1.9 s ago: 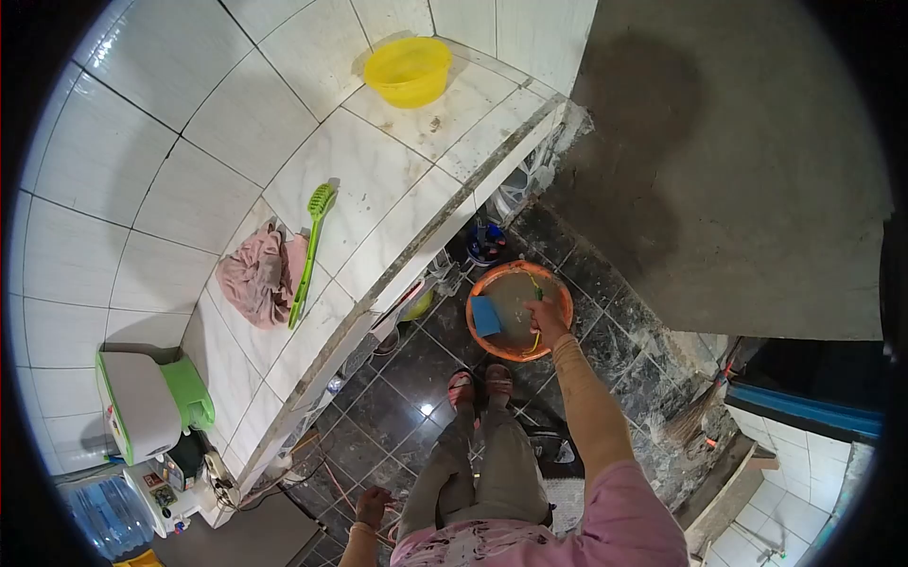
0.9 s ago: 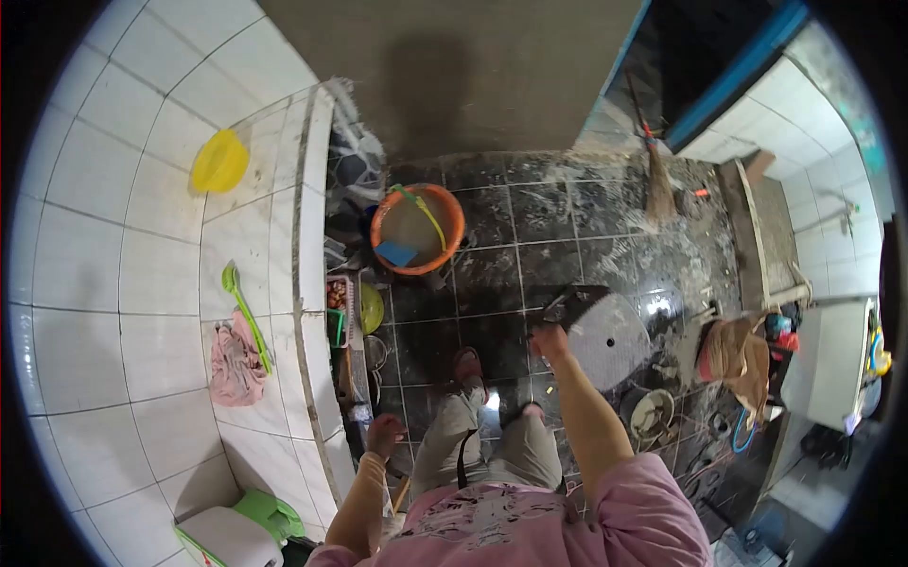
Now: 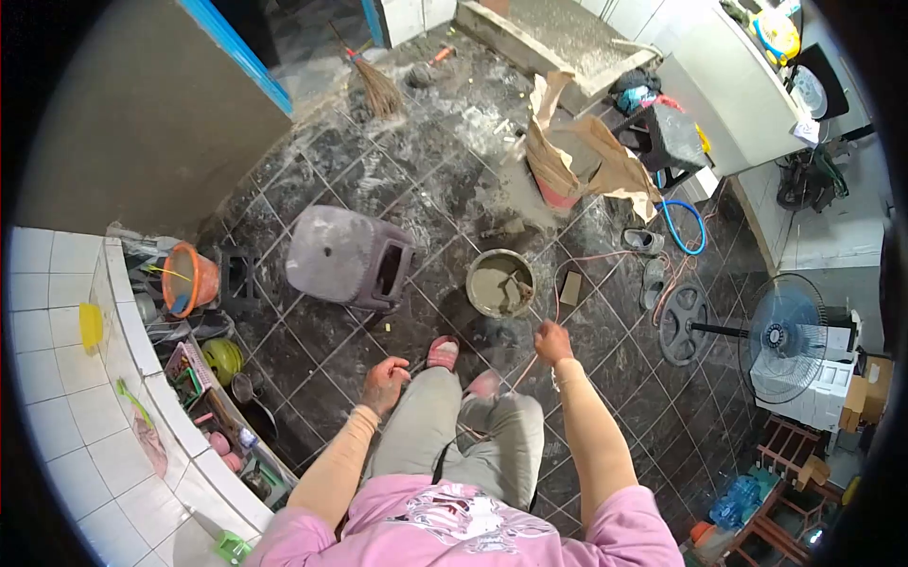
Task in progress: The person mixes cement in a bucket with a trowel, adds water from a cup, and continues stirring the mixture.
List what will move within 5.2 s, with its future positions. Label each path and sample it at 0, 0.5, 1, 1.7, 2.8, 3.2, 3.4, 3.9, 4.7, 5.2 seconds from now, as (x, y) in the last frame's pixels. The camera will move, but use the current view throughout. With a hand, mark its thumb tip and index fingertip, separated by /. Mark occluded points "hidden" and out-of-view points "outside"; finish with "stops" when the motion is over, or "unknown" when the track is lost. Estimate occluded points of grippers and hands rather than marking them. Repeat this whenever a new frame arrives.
wooden-handled mixing trowel: (516, 286) (508, 281) (515, 293) (513, 290) (502, 296) (494, 294) (512, 297) (496, 286) (488, 288) (496, 299)
left hand: (403, 370)/(406, 373) (449, 298)/(448, 298) (462, 280)/(461, 281) (469, 282)/(465, 285) stops
right hand: (538, 335)/(541, 331) (518, 291)/(518, 287) (522, 305)/(521, 297) (515, 300)/(517, 295) (503, 299)/(507, 293) (495, 300)/(500, 297) (517, 305)/(515, 297) (507, 299)/(503, 292) (482, 301)/(486, 297) (501, 311)/(500, 301)

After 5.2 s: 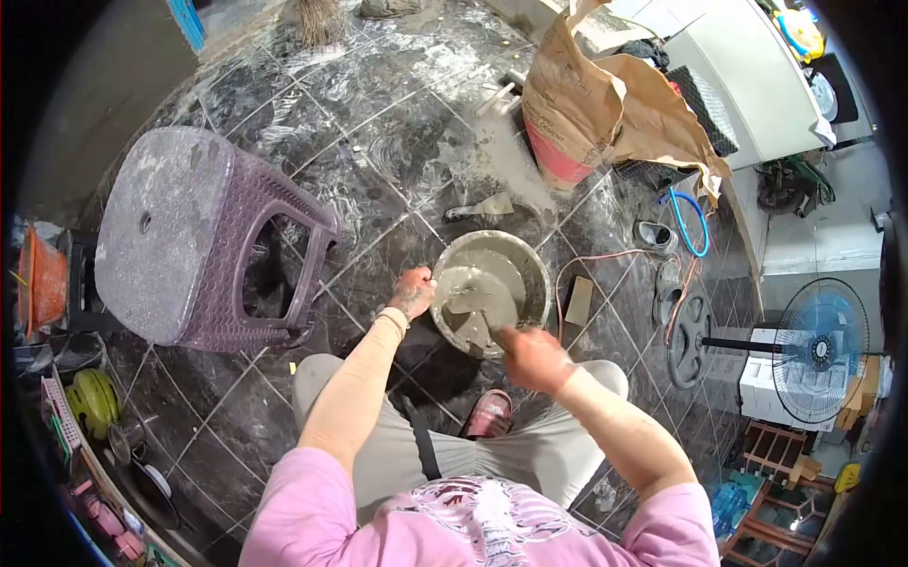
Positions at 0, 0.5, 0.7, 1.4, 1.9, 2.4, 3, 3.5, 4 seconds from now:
wooden-handled mixing trowel: (485, 325) (512, 323) (497, 320) (510, 307) (512, 305) (484, 282) (485, 277) (522, 307) (504, 307)
right hand: (514, 353)/(507, 333) (535, 342)/(536, 327) (521, 341)/(517, 320) (535, 329)/(533, 310) (537, 328)/(537, 313) (495, 299)/(494, 289) (514, 310)/(506, 294) (555, 339)/(549, 318) (526, 318)/(529, 306)

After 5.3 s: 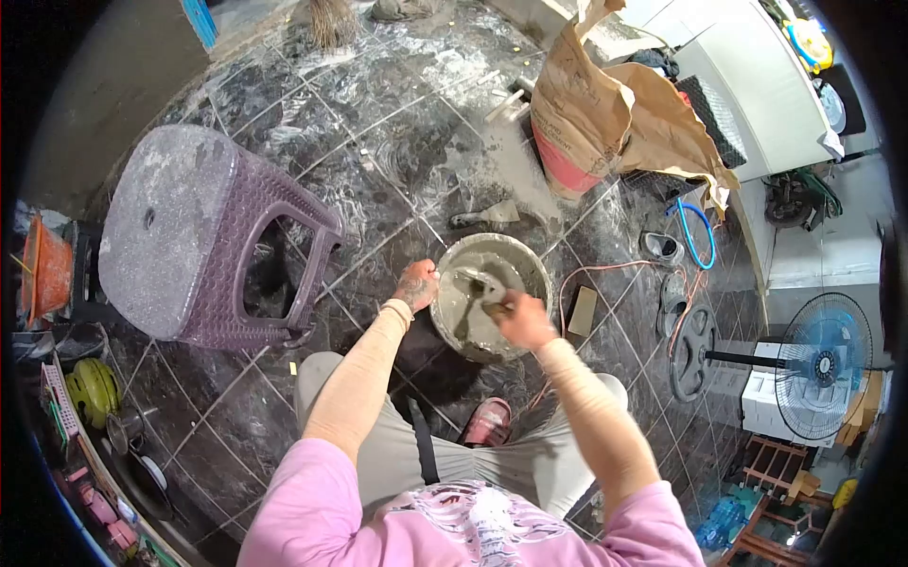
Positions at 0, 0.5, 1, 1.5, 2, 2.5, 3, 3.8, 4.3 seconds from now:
wooden-handled mixing trowel: (490, 295) (476, 307) (506, 319) (510, 322) (485, 327) (497, 346) (496, 341) (494, 336) (503, 341)
left hand: (437, 274)/(428, 277) (438, 276)/(430, 279) (438, 269)/(430, 275) (436, 268)/(428, 273) (440, 270)/(431, 275) (434, 303)/(425, 308) (435, 292)/(428, 297) stops
right hand: (499, 317)/(502, 306) (496, 337)/(493, 322) (526, 348)/(528, 327) (534, 356)/(533, 335) (507, 351)/(503, 334) (513, 357)/(521, 352) (523, 348)/(526, 334) (519, 347)/(522, 334) (548, 374)/(533, 356)

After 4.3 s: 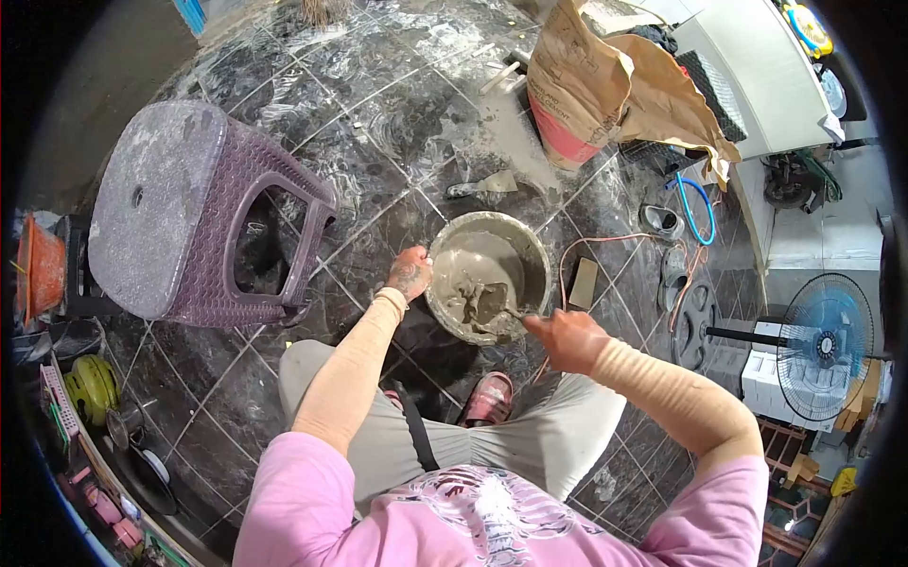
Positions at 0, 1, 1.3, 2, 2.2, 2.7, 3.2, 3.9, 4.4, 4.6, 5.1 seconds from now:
wooden-handled mixing trowel: (505, 309) (511, 327) (483, 316) (508, 316) (515, 325) (488, 325) (523, 315) (480, 290) (506, 305) (482, 298) (508, 293)
left hand: (430, 260)/(422, 265) (429, 253)/(423, 257) (431, 256)/(425, 258) (431, 251)/(425, 253) (432, 252)/(426, 254) (433, 251)/(426, 253) (422, 302)/(423, 310) (398, 268)/(405, 273) (424, 296)/(428, 287) (430, 297)/(434, 286) (420, 270)/(424, 273)
right hand: (553, 342)/(536, 324) (543, 349)/(539, 331) (521, 344)/(506, 331) (544, 327)/(542, 326) (552, 352)/(544, 333) (511, 352)/(504, 336) (561, 329)/(552, 313) (501, 295)/(500, 285) (557, 340)/(533, 319) (525, 324)/(507, 309) (547, 286)/(546, 296)

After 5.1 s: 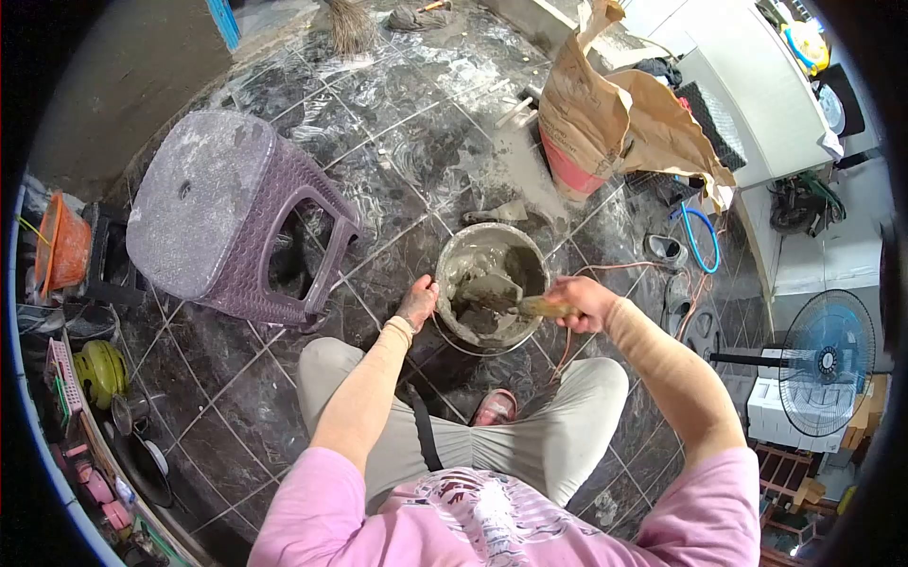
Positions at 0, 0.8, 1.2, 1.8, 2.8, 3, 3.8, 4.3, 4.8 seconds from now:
round cement-coated bucket: (491, 288) (491, 277) (490, 279) (484, 273) stops
wooden-handled mixing trowel: (514, 305) (488, 307) (527, 298) (492, 297) (510, 290) (476, 278) (481, 265) (525, 294) (480, 296)
left hand: (435, 287)/(439, 290) (432, 294)/(433, 297) (436, 297)/(444, 300) (427, 279)/(427, 290) (427, 261)/(422, 271) (426, 260)/(423, 271) (424, 295)/(435, 300) (431, 294)/(442, 299) (429, 289)/(437, 296)
right hand: (548, 298)/(547, 308) (505, 322)/(504, 307) (554, 311)/(551, 308) (521, 291)/(516, 300) (543, 302)/(538, 290) (502, 307)/(495, 290) (499, 299)/(494, 282) (550, 315)/(542, 297) (499, 308)/(500, 299)

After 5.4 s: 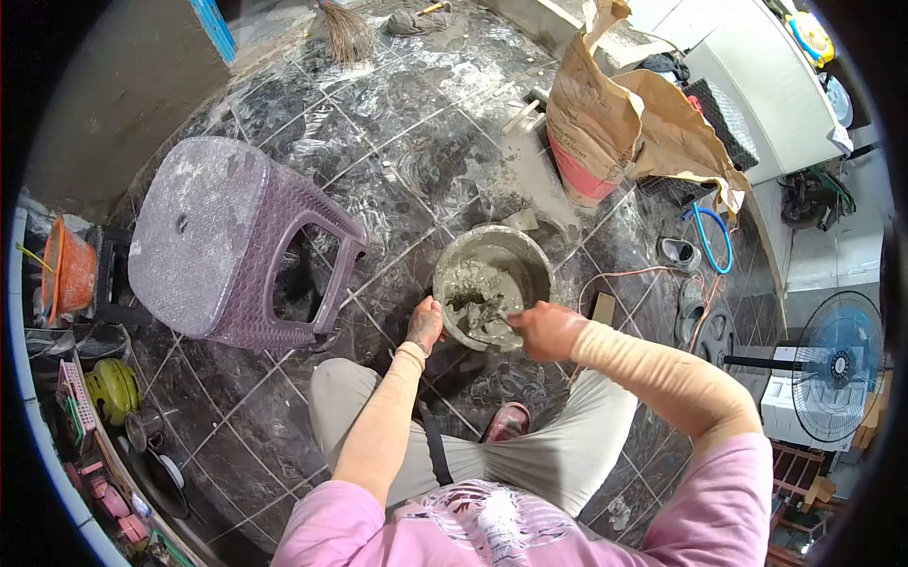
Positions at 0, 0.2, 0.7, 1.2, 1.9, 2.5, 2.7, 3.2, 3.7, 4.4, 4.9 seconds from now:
wooden-handled mixing trowel: (498, 318) (485, 305) (536, 312) (502, 297) (489, 308) (527, 318) (514, 316) (508, 306) (495, 307) (523, 306) (489, 298)
left hand: (436, 298)/(445, 305) (431, 300)/(437, 306) (434, 299)/(443, 306) (431, 293)/(435, 299) (428, 296)/(430, 299) (435, 287)/(438, 300) (435, 285)/(440, 298) (420, 267)/(424, 277) (439, 311)/(449, 312) (427, 292)/(429, 301) (427, 293)/(427, 293)
right hand: (534, 342)/(517, 324) (507, 325)/(503, 312) (571, 330)/(562, 315) (521, 306)/(521, 310) (522, 330)/(510, 316) (559, 331)/(559, 319) (561, 338)/(546, 322) (534, 302)/(530, 307) (533, 331)/(518, 316) (556, 325)/(551, 316) (500, 320)/(501, 315)

